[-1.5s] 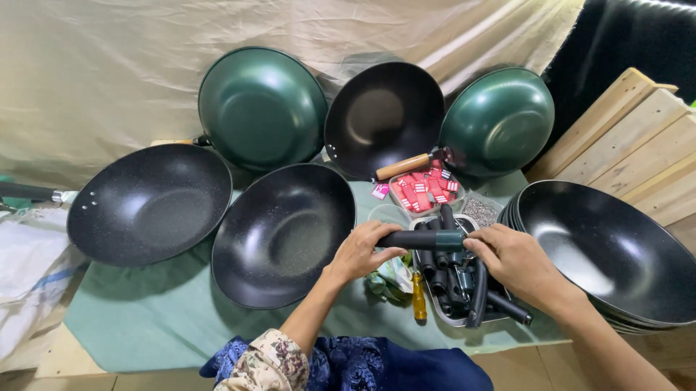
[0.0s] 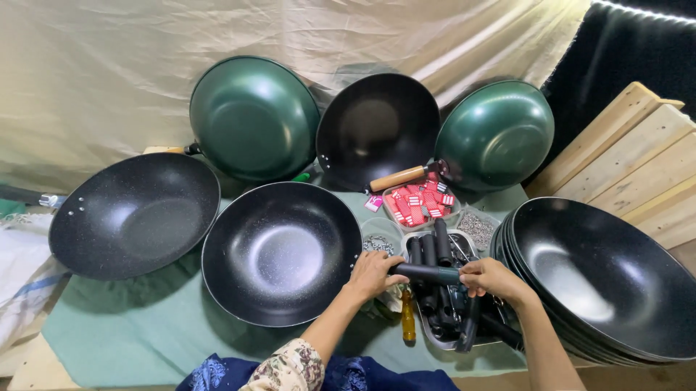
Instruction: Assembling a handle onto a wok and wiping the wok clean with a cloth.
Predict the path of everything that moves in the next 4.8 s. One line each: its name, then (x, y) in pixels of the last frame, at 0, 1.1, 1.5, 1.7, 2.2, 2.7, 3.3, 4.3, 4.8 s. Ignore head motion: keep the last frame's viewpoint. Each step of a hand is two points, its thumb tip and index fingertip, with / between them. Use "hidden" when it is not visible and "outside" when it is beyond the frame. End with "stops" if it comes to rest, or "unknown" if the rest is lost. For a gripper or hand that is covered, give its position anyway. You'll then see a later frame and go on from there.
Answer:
black wok with black and green handle: (285, 254) (268, 238) (250, 244) (245, 243) (273, 245) (282, 244) stops
red and white hang tag: hidden hidden hidden hidden (462, 227) (424, 240) (414, 218) (388, 221) (383, 225)
left hand: (406, 280)/(402, 262) (377, 252)/(375, 226) (364, 246)/(361, 232) (362, 246)/(365, 223) (392, 266)/(387, 252) (402, 275)/(398, 234) (405, 231)/(407, 225) (387, 226)/(391, 213) (384, 228)/(387, 215)
right hand: (464, 280)/(460, 283) (416, 223)/(428, 206) (404, 216)/(407, 210) (382, 242)/(362, 219) (464, 244)/(474, 225) (432, 253)/(431, 236) (463, 214)/(461, 212) (475, 229)/(478, 232) (476, 226)/(483, 228)

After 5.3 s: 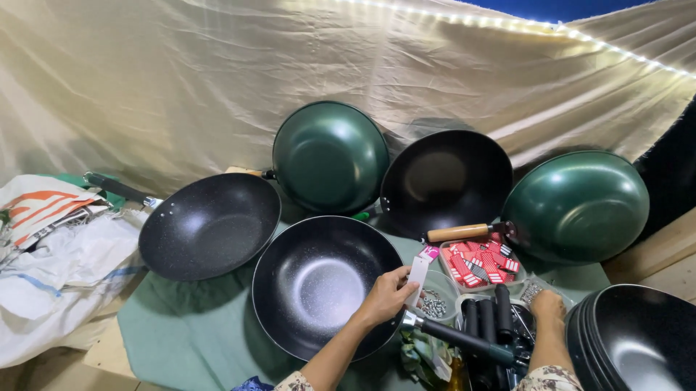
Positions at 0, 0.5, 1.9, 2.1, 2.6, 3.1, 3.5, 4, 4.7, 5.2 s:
red and white hang tag: (416, 280) (410, 283) (376, 285) (378, 288) (379, 292) (378, 291) (378, 293) (380, 295) stops
left hand: (415, 285)/(422, 273) (410, 287)/(414, 272) (377, 291)/(384, 273) (380, 294)/(386, 277) (384, 293)/(387, 281) (384, 295)/(387, 286) (384, 297)/(389, 279) (382, 299)/(387, 278) (385, 302)/(391, 280) (384, 305)/(392, 283)
right hand: (540, 300)/(541, 304) (538, 277)/(540, 278) (397, 297)/(396, 277) (391, 293)/(393, 275) (387, 292)/(385, 285) (385, 292)/(387, 288) (391, 297)/(393, 296) (397, 289)/(399, 287) stops

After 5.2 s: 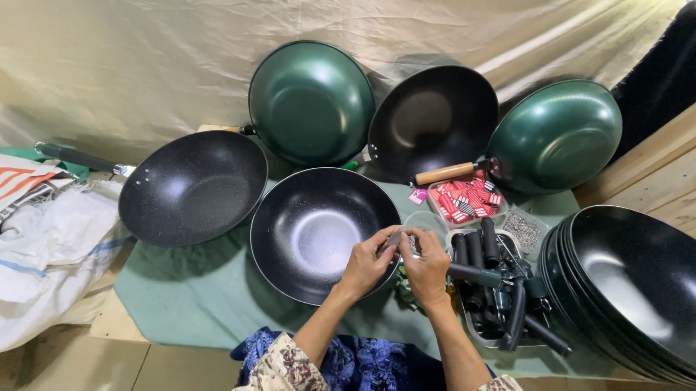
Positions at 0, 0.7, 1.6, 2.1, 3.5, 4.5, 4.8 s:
black wok with black and green handle: (326, 236) (326, 236) (326, 236) (326, 236) (333, 228) (328, 256) (322, 261)
red and white hang tag: (390, 244) (388, 252) (383, 254) (386, 246) hidden (460, 263) (451, 261)
small metal tag ring: hidden (397, 234) (383, 237) (385, 236) hidden hidden hidden
left hand: (394, 249)/(400, 228) (385, 240)/(395, 234) (383, 242)/(379, 241) (387, 241)/(384, 242) (471, 276)/(464, 276) (478, 265)/(476, 260) (469, 267)/(470, 259)
right hand: (403, 234)/(404, 232) (398, 237)/(399, 234) (391, 243)/(387, 237) (384, 249)/(388, 234) (498, 271)/(493, 273) (469, 279)/(522, 245) (473, 278)/(518, 246)

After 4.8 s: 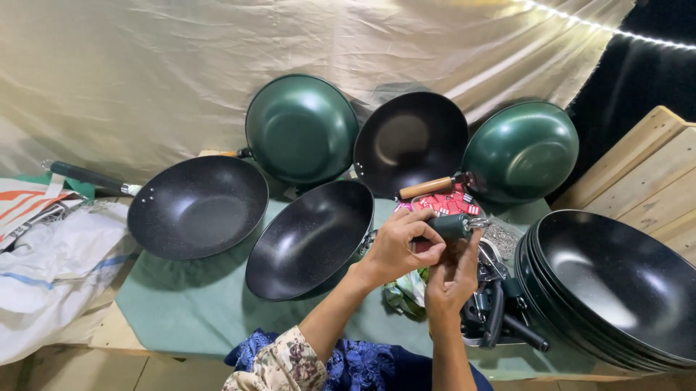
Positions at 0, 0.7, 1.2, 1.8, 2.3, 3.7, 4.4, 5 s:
black wok with black and green handle: (312, 240) (307, 239) (315, 242) (320, 243) (316, 242) (295, 243) (278, 246) (281, 246)
red and white hang tag: (422, 248) (426, 282) (464, 289) (478, 293) (482, 289) (425, 263) (408, 264) (409, 282)
small metal tag ring: hidden hidden hidden hidden hidden hidden (413, 204) (424, 227)
left hand: (436, 248)/(436, 242) (421, 250)/(450, 212) (458, 260)/(477, 232) (478, 258)/(494, 240) (477, 250)/(495, 240) (436, 199)/(437, 208) (401, 189)/(405, 187) (417, 212)/(422, 207)
right hand: (442, 261)/(474, 230) (436, 256)/(459, 232) (482, 258)/(526, 231) (495, 258)/(537, 220) (496, 253)/(502, 242) (435, 216)/(437, 208) (425, 222)/(413, 190) (433, 253)/(436, 230)

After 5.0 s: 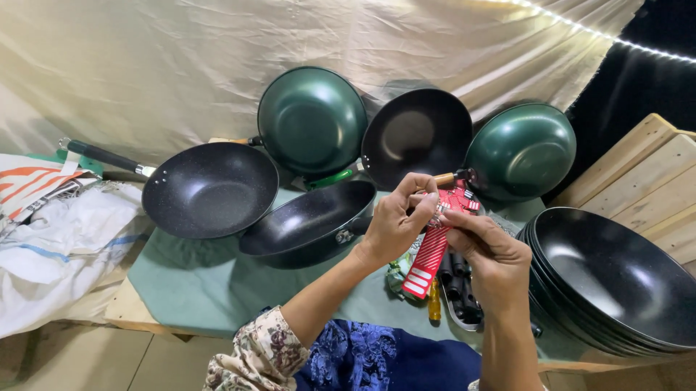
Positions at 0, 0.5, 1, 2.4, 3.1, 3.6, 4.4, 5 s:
red and white hang tag: (425, 262) (433, 264) (425, 261) (417, 261) (442, 251) (440, 250) (446, 200) (441, 199)
small metal tag ring: (439, 212) (446, 212) (448, 207) (452, 215) (460, 218) (464, 211) (464, 165) (462, 160)
left hand: (434, 197)/(438, 194) (438, 204)/(441, 199) (446, 210)/(448, 200) (446, 218)/(450, 208) (452, 221)/(455, 211) (457, 218)/(459, 207) (459, 170)/(458, 166) (456, 164)/(455, 160)
right hand: (448, 235)/(451, 214) (454, 224)/(456, 206) (448, 213)/(449, 208) (466, 238)/(462, 221) (467, 228)/(469, 214) (461, 218)/(470, 211) (467, 171)/(467, 161) (466, 164)/(471, 155)

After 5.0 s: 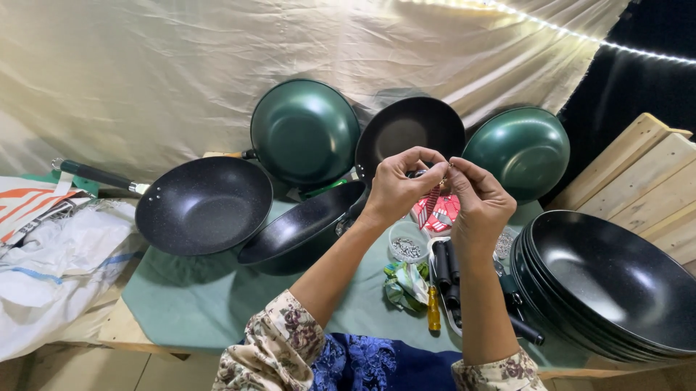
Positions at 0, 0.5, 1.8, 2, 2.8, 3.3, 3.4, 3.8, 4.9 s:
black wok with black and green handle: (304, 226) (302, 228) (306, 226) (305, 226) (304, 230) (307, 235) (309, 234) (314, 233) (344, 244)
red and white hang tag: (430, 204) (431, 200) (432, 206) (431, 207) (435, 212) (428, 253) (431, 260) (444, 270) (438, 296)
small metal tag ring: (449, 165) hidden hidden hidden (449, 181) hidden hidden hidden hidden
left hand: (443, 169)/(442, 165) (446, 169)/(444, 167) (449, 171)/(446, 169) (449, 172)/(447, 170) (442, 170)/(447, 163) (447, 195)/(459, 185) (443, 197)/(459, 189) (421, 255)/(449, 215) (438, 277)/(442, 240)
right hand: (452, 169)/(457, 160) (452, 163)/(451, 161) (454, 168)/(457, 167) (456, 168)/(455, 167) (457, 186)/(455, 182) (448, 228)/(454, 207) (445, 227)/(448, 215) (457, 234)/(458, 228) (412, 264)/(413, 251)

